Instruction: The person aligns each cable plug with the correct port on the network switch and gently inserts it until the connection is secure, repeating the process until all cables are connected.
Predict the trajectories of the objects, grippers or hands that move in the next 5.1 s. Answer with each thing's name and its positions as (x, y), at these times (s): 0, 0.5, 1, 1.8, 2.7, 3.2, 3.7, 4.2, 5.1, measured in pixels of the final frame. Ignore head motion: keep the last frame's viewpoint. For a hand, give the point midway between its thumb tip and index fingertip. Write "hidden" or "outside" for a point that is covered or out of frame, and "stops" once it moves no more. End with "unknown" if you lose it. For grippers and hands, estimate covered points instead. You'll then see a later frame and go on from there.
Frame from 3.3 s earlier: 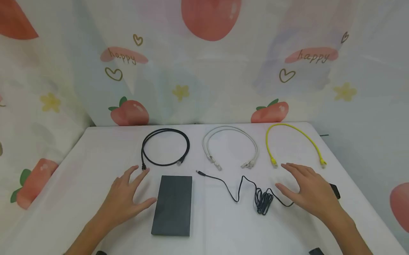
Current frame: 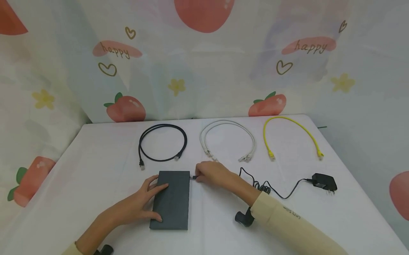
right hand: (205, 178) (204, 177) (203, 177) (202, 178) (201, 178) (201, 178) (201, 177) (210, 173) (244, 158)

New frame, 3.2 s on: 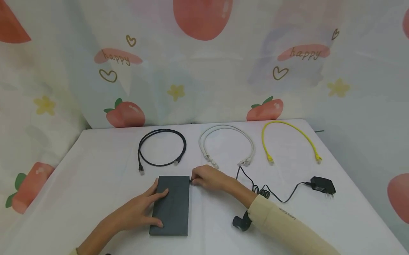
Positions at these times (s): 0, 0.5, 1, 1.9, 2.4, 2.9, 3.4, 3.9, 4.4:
right hand: (200, 182) (200, 181) (210, 176) (243, 162) (264, 156) (284, 147) (304, 146) (324, 147) (324, 156)

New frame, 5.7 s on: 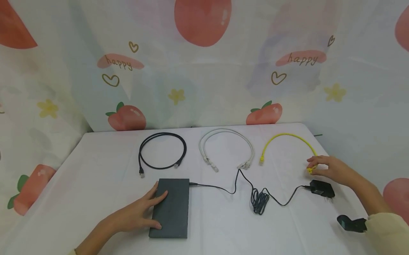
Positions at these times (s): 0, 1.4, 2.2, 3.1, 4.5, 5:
yellow ethernet cable: (291, 135) (308, 151) (312, 157) (309, 166) (297, 186) (288, 188)
right hand: (314, 171) (334, 148) (303, 175) (282, 207) (236, 229) (224, 228)

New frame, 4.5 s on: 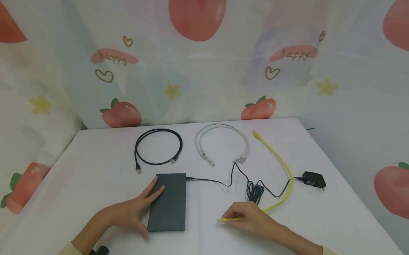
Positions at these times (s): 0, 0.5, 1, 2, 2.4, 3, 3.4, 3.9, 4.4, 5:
yellow ethernet cable: (290, 177) (282, 180) (278, 181) (271, 184) (272, 183) (272, 186) (271, 183) (269, 181) stops
right hand: (233, 220) (221, 220) (212, 217) (201, 216) (200, 216) (198, 217) stops

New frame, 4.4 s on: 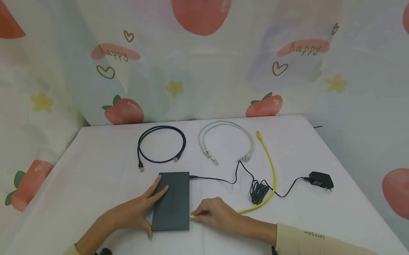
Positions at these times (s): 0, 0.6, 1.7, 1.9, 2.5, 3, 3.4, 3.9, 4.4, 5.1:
yellow ethernet cable: (275, 184) (275, 186) (274, 192) stops
right hand: (201, 217) (200, 218) (229, 179) (245, 161) (255, 154) (255, 158) (257, 157) (256, 153) (260, 124) (274, 106)

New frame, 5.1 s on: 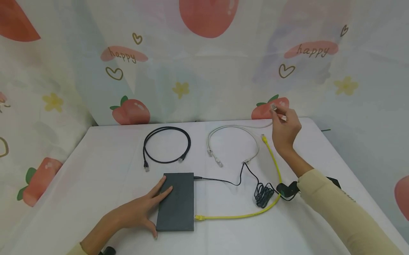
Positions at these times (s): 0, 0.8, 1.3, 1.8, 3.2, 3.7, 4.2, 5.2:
white ethernet cable: (231, 125) (244, 121) (267, 114) (296, 114) (275, 97) (285, 114) (300, 139) (295, 180)
right hand: (280, 108) (311, 91) (363, 85) (387, 85) (363, 73) unknown

